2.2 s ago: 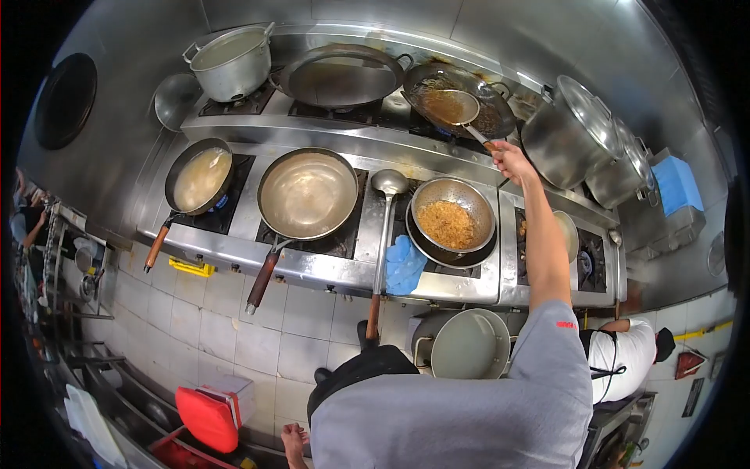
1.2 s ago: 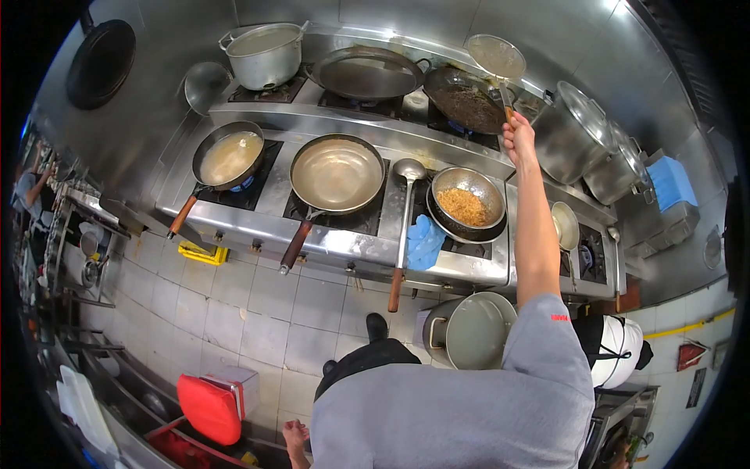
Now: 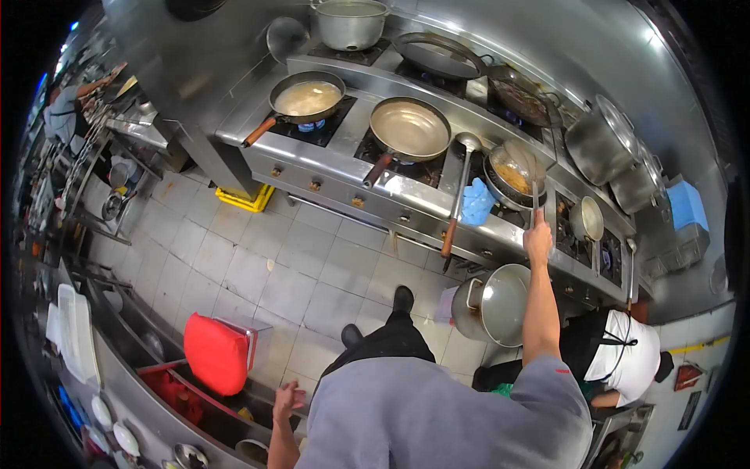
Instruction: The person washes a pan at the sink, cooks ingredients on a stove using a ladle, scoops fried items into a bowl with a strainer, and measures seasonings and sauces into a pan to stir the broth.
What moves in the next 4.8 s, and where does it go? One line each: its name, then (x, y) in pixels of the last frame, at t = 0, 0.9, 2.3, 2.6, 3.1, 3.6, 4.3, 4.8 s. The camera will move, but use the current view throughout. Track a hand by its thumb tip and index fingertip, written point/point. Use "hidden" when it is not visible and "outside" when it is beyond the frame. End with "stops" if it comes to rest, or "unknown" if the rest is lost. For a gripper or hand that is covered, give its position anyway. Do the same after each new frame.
long steel ladle with wooden grip: (461, 191) (461, 191) (334, 248) (273, 365) (281, 459) outside outside outside
left hand: (292, 379)/(296, 382) (312, 383)/(315, 388) (361, 461)/(360, 464) outside outside outside outside outside
right hand: (533, 228)/(535, 211) (537, 227)/(518, 219) (325, 278)/(336, 279) (328, 380)/(333, 376) (324, 463)/(325, 458) outside outside outside

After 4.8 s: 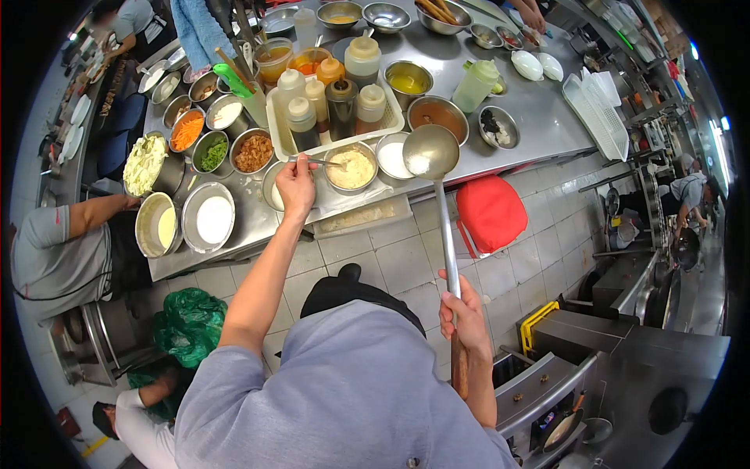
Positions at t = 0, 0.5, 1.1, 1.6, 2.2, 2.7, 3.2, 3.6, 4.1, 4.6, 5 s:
long steel ladle with wooden grip: (448, 239) (422, 238) (474, 258) (469, 251) (449, 243) (495, 282) (530, 435) (504, 462) outside stops
small metal spoon: (321, 162) (358, 144) (384, 152) (372, 145) (412, 133) (396, 162) stops
squeeze bottle of amber sauce: (370, 107) (370, 107) (370, 107) (370, 107) (370, 107) (370, 107) (382, 102) (491, 196) (584, 316) (536, 457) (529, 454)
left hand: (304, 152)/(312, 161) (332, 139)/(340, 142) (379, 140)/(378, 147) (349, 129)/(359, 136) (409, 142)/(410, 136) (383, 130)/(383, 100) (402, 125)/(379, 100) unknown
right hand: (446, 292)/(442, 272) (429, 293)/(421, 274) (463, 303)/(461, 284) (461, 300)/(456, 281) (439, 293)/(436, 274) (484, 329)/(478, 310) (513, 450)/(520, 438) unknown

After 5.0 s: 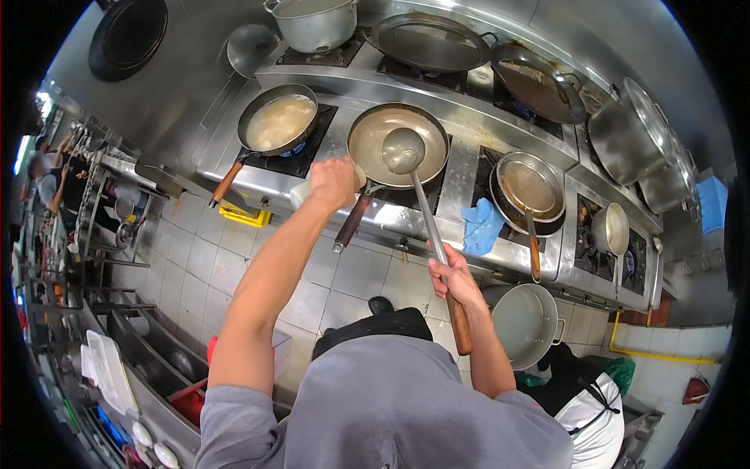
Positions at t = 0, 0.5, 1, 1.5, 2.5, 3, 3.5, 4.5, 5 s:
long steel ladle with wooden grip: (430, 224) (431, 213) (433, 209) (432, 217) (407, 201) (395, 194) (420, 200) (419, 202) (433, 218)
squeeze bottle of amber sauce: (328, 185) (313, 195) (320, 195) (330, 196) outside outside outside stops
small steel ingredient bowl: outside outside outside outside outside outside outside (205, 413) (311, 160)
left hand: (345, 187)/(342, 166) (327, 193)/(323, 173) (337, 192)/(331, 173) (343, 203)/(322, 181) outside outside outside (219, 424)/(220, 422) (291, 180)/(286, 190)
right hand: (430, 260)/(428, 243) (433, 243)/(429, 228) (440, 235)/(432, 222) (446, 231)/(431, 225) (390, 201)/(396, 210) (385, 200)/(388, 208) (418, 207)/(417, 216) (418, 215)/(416, 211) (433, 248)/(433, 234)

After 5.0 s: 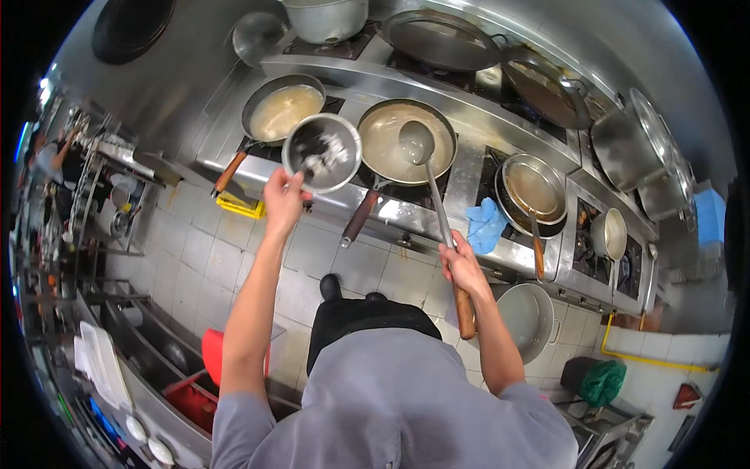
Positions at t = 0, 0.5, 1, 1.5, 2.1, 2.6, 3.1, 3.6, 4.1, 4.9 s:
long steel ladle with wooden grip: (442, 216) (440, 221) (447, 216) (450, 208) (458, 196) (415, 207) (401, 203) (402, 228) (415, 225) (429, 205)
small steel ingredient bowl: (321, 152) (401, 123) (412, 104) (402, 97) (338, 120) (204, 335) (196, 456) (201, 460) stops
left hand: (300, 172)/(294, 182) (372, 126)/(383, 117) (384, 112)/(395, 103) (376, 118)/(382, 107) (325, 141)/(318, 149) (223, 346)/(226, 354) (215, 452)/(219, 454) (215, 457)/(214, 451) (235, 429)/(237, 426) (300, 386)/(300, 386)
right hand: (441, 246)/(440, 232) (433, 267)/(450, 243) (439, 257)/(461, 229) (447, 256)/(465, 222) (452, 219)/(463, 197) (434, 215)/(413, 211) (401, 218)/(397, 213) (393, 247)/(408, 221) (414, 246)/(426, 225) (439, 214)/(427, 210)

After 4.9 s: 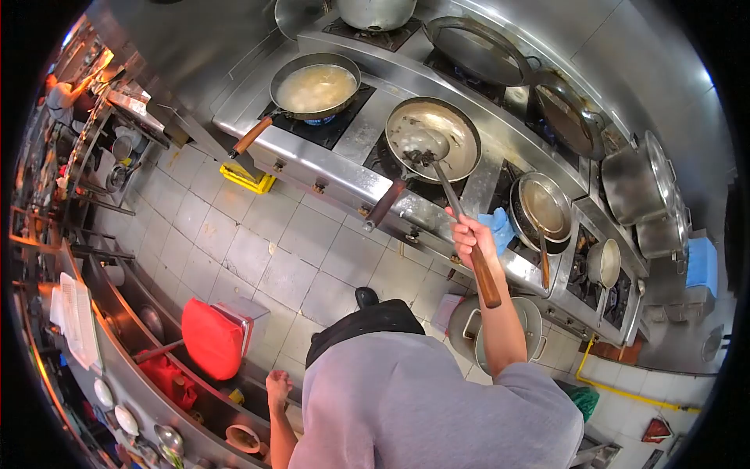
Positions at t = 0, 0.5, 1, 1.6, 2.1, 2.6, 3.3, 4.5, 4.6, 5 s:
long steel ladle with wooden grip: (455, 203) (476, 204) (442, 205) (443, 219) (459, 196) (436, 201) (458, 238) hidden hidden outside
left hand: (285, 370)/(285, 370) (292, 370)/(292, 369) (267, 371)/(268, 370) (247, 377)/(250, 376) (241, 354)/(243, 353) (252, 316)/(252, 316) (230, 259)/(230, 260) (407, 360)/(408, 354) (421, 369)/(422, 364) (455, 383)/(454, 380)
right hand: (464, 213)/(452, 207) (470, 226)/(472, 213) (446, 212)/(439, 209) (433, 233)/(437, 226) (444, 209)/(459, 201) (431, 211)/(430, 210) (447, 289)/(461, 284) unknown

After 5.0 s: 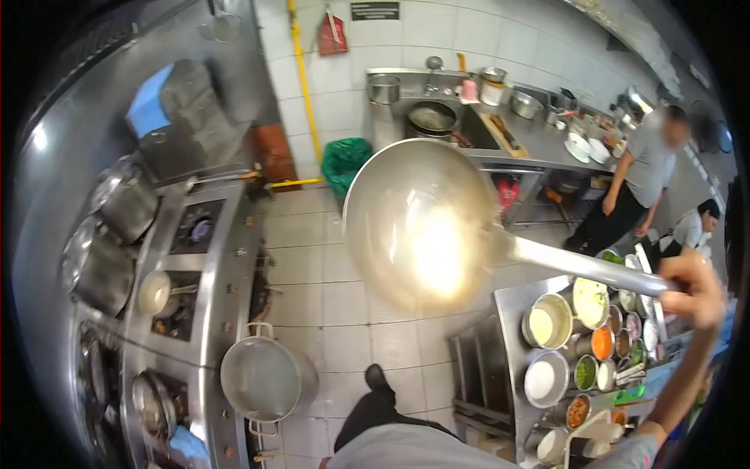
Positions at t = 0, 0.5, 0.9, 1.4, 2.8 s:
long steel ladle with wooden grip: (545, 256) (464, 161) (448, 132) (449, 119) (450, 100)
left hand: (327, 417)/(325, 417) (332, 373)/(332, 375) (356, 306)/(356, 306) (383, 309)/(382, 313) (398, 333)/(396, 337)
right hand: (662, 304)/(662, 293) (463, 192)/(467, 186) (446, 135)/(447, 137) (446, 123)/(446, 127) (449, 111)/(454, 105)

